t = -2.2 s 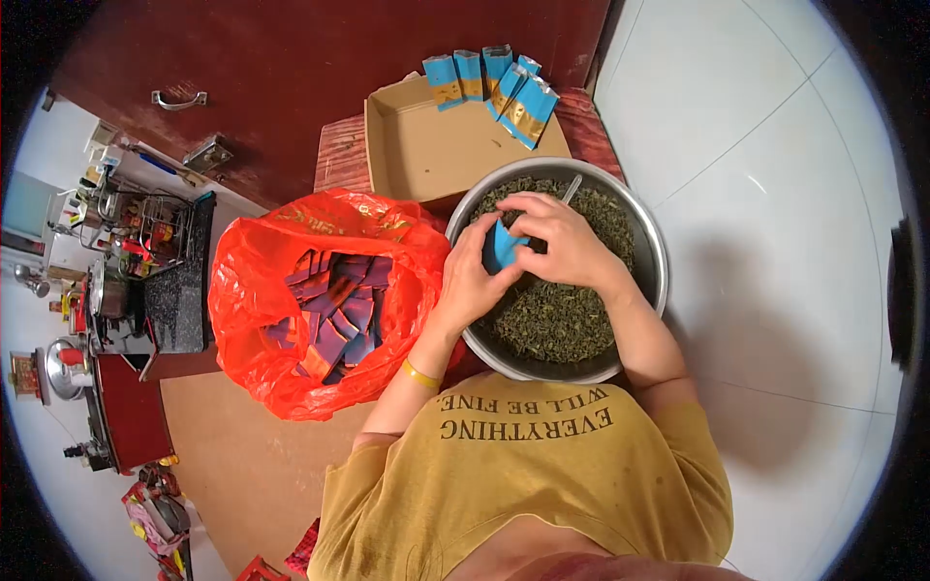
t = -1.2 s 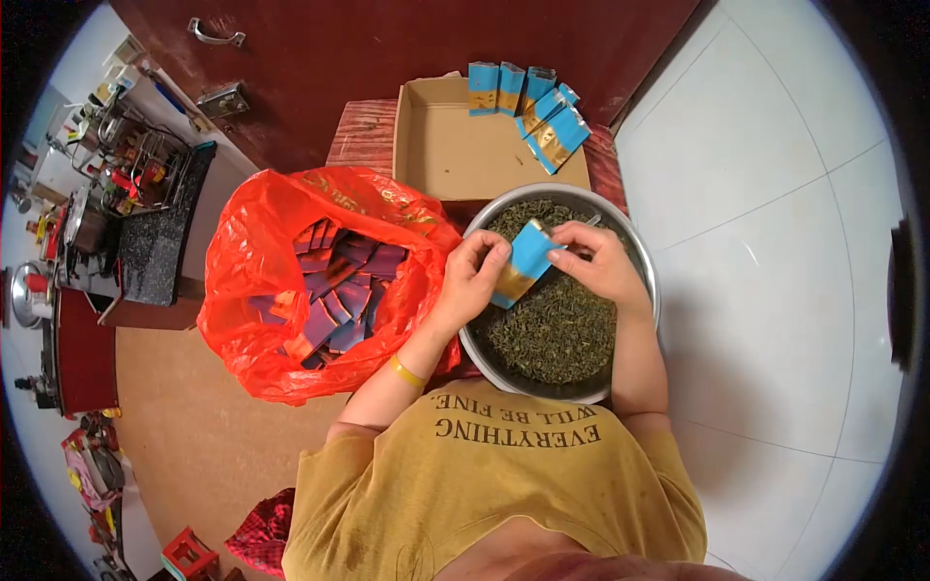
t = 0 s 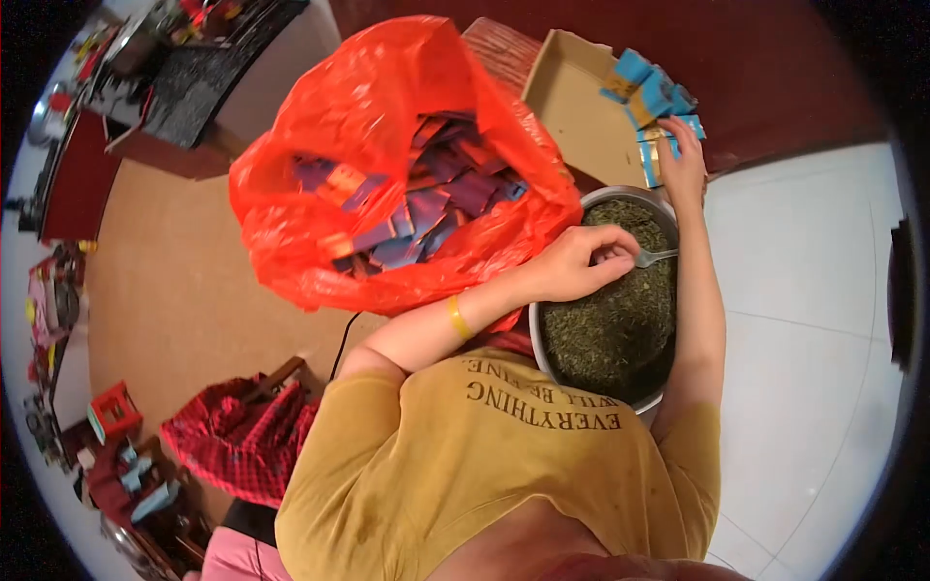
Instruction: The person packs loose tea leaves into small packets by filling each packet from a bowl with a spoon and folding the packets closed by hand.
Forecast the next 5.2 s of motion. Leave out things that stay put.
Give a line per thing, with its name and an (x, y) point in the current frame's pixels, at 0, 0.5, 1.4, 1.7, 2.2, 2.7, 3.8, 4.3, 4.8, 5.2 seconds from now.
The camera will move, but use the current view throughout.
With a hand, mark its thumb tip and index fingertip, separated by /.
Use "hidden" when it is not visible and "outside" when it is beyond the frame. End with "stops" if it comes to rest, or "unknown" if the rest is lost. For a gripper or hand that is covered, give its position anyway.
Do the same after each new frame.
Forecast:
blue and gold tea packet: (650, 99) (650, 99) (598, 119) (603, 119) (648, 103) stops
left hand: (624, 267)/(628, 255) (405, 145)/(425, 143) (507, 219)/(509, 205) (492, 222)/(495, 212) (493, 218)/(495, 212) (491, 221)/(496, 210) (452, 352)/(459, 335) (457, 346)/(463, 331) (454, 347)/(459, 333) (453, 334)/(457, 323)
right hand: (663, 137)/(662, 122) (754, 533)/(757, 547) (608, 125)/(590, 108) (591, 132)/(590, 133) (668, 106)/(663, 100) (694, 130)/(690, 111) (689, 261)/(686, 257) (686, 260)/(683, 255) (681, 254)/(675, 249) (673, 253)/(666, 249)

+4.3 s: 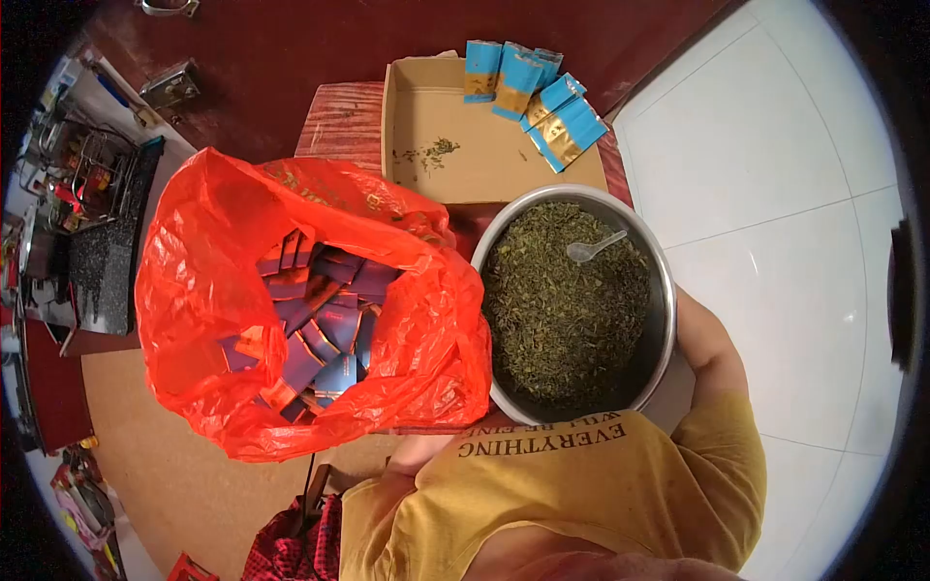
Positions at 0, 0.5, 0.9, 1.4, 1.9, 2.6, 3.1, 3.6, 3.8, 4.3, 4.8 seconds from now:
left hand: (442, 422)/(442, 402) (439, 426)/(438, 408) (432, 414)/(432, 398) (424, 414)/(425, 400) (440, 445)/(437, 426) (466, 403)/(456, 373) (491, 409)/(482, 369) (383, 360)/(393, 350) (334, 302)/(320, 291) (373, 285)/(374, 267) (361, 280)/(360, 255)
right hand: (628, 217)/(622, 212) (620, 213)/(612, 211) (611, 217)/(603, 215) (606, 218)/(596, 218) (628, 226)/(619, 229) (648, 273)/(635, 262) (651, 293)/(638, 279) (642, 289)/(627, 279) (688, 299)/(668, 280) (667, 277)/(661, 252) (664, 248)/(657, 231)

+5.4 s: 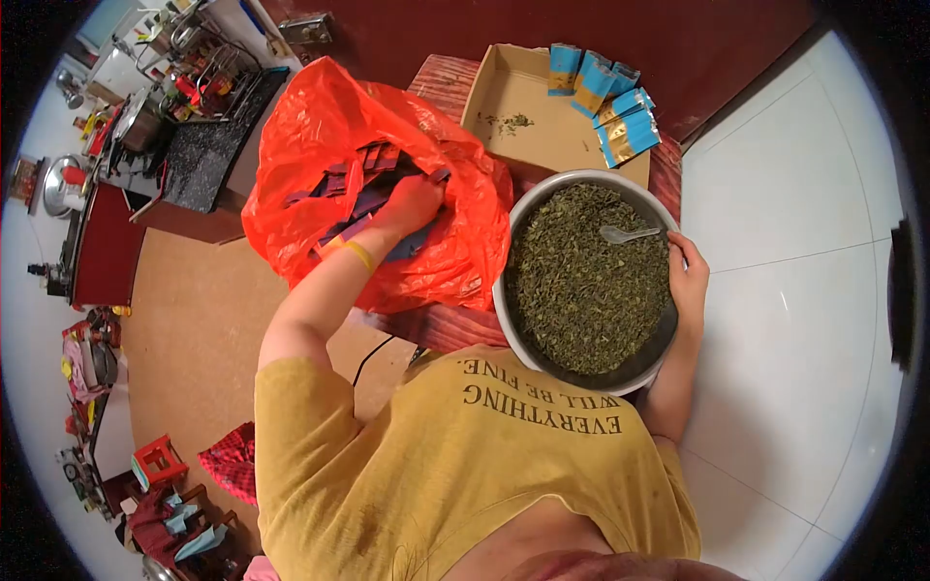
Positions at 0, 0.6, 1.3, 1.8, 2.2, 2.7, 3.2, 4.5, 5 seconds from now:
stack of empty blue and gold packets: hidden (422, 170) (682, 250) (592, 206) (595, 246) (587, 275) (578, 320) stops
blue and gold tea packet: hidden hidden hidden hidden hidden hidden (496, 332) (589, 238) (588, 246)
left hand: (434, 194)/(437, 184) (378, 184)/(384, 178) (619, 245)/(639, 222) (563, 207)/(567, 200) (577, 260)/(583, 242) (451, 346)/(461, 333) (477, 333)/(495, 322) (571, 251)/(587, 202) (575, 253)/(590, 213)
right hand: (675, 245)/(670, 234) (669, 250)/(665, 239) (556, 293)/(558, 261) (603, 274)/(612, 240) (624, 253)/(622, 227) (610, 259)/(609, 235) (593, 288)/(591, 248) (624, 228)/(604, 213) (607, 242)/(596, 218)

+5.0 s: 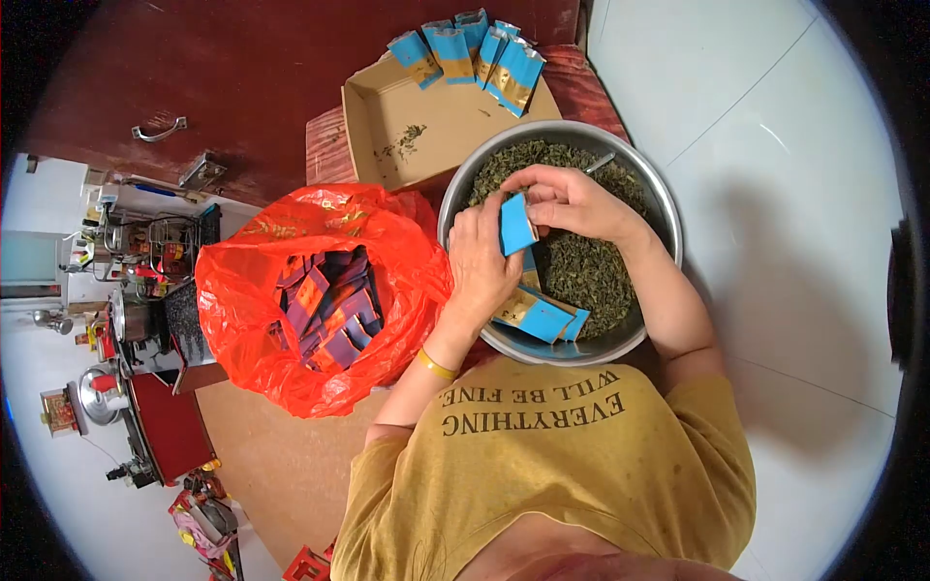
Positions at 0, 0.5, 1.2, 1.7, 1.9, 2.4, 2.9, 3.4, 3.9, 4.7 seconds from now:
clear plastic spoon: (599, 163) (599, 163) (590, 164) (572, 154) (568, 159) (538, 189) (555, 161) (546, 180) (526, 193) (529, 184)
blue and gold tea packet: (516, 225) (526, 236) (507, 228) (516, 249) (511, 233) (513, 223) stops
left hand: (513, 235)/(498, 192) (545, 255)/(518, 210) (531, 236)/(496, 204) (543, 263)/(513, 233) (536, 242)/(504, 210) (539, 233)/(501, 199) (533, 231)/(491, 192) stops
right hand: (527, 213)/(504, 195) (535, 231)/(510, 199) (582, 168)/(595, 160) (572, 148)/(572, 136) (570, 153)/(573, 150) (563, 150)/(555, 157) (576, 146)/(576, 140) (566, 146)/(562, 157) (551, 180)/(550, 177) (555, 163)/(549, 164)

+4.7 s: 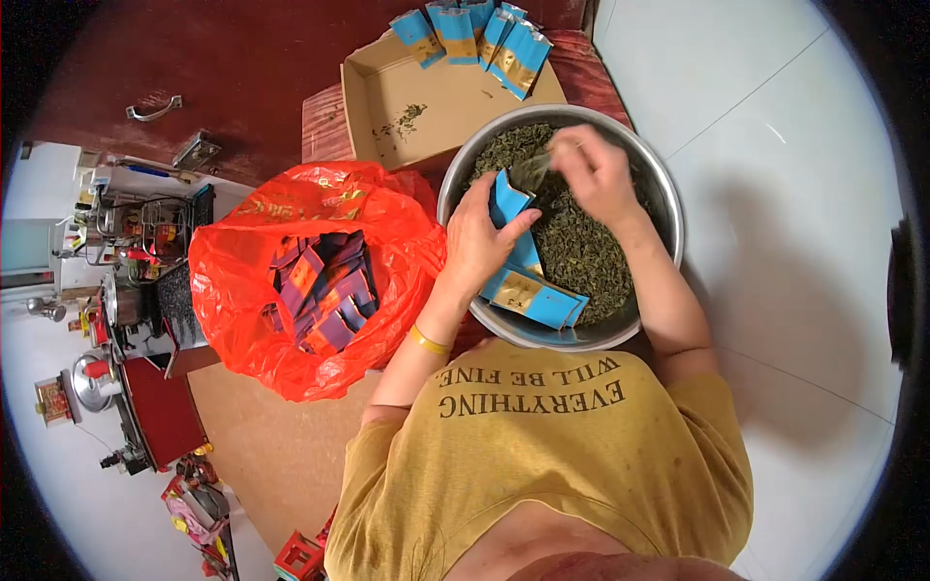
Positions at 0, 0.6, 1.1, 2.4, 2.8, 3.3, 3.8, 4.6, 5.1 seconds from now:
blue and gold tea packet: (510, 200) (513, 201) (508, 203) (515, 199) (525, 215) (515, 203) (499, 196) (474, 195) (480, 204)
left hand: (535, 214)/(492, 174) (534, 215)/(494, 177) (532, 214)/(496, 177) (505, 203)/(509, 189) (508, 211)/(509, 209) (501, 201)/(501, 202) (491, 199)/(491, 187) (481, 191)/(483, 175) (481, 190)/(483, 176)
right hand: (560, 147)/(554, 148) (550, 157)/(552, 157) (526, 187)/(526, 179) (548, 191)/(537, 172) (538, 237)/(532, 217) (556, 206)/(567, 184) (514, 209)/(518, 193) (500, 198)/(505, 185) (498, 205)/(504, 201)

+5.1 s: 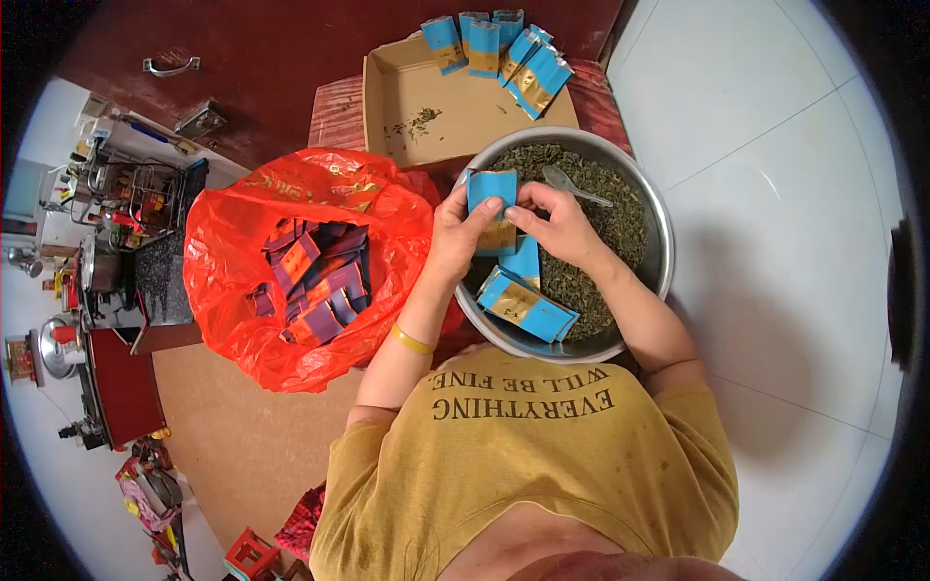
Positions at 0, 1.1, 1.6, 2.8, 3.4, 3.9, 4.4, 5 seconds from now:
clear plastic spoon: (568, 184) (568, 184) (568, 184) (568, 184) (568, 184) (570, 186) (577, 170) (580, 167)
blue and gold tea packet: (493, 211) (500, 62) stops
blue and gold tea packet: (520, 260) (520, 260) (533, 262) (535, 213) (544, 236) (533, 218) (520, 208) hidden
left hand: (495, 198)/(497, 185) (536, 231)/(520, 225) (522, 237)/(525, 233) (539, 239)/(521, 183) (542, 255)/(545, 210) (536, 238)/(520, 198) (527, 225)/(509, 188) unknown
right hand: (508, 214)/(513, 212) (512, 62)/(517, 59) (539, 190)/(531, 190) (547, 192)/(541, 213) (548, 228)/(541, 222) (572, 185)/(574, 184) (580, 188)/(586, 187) (594, 162)/(596, 158)

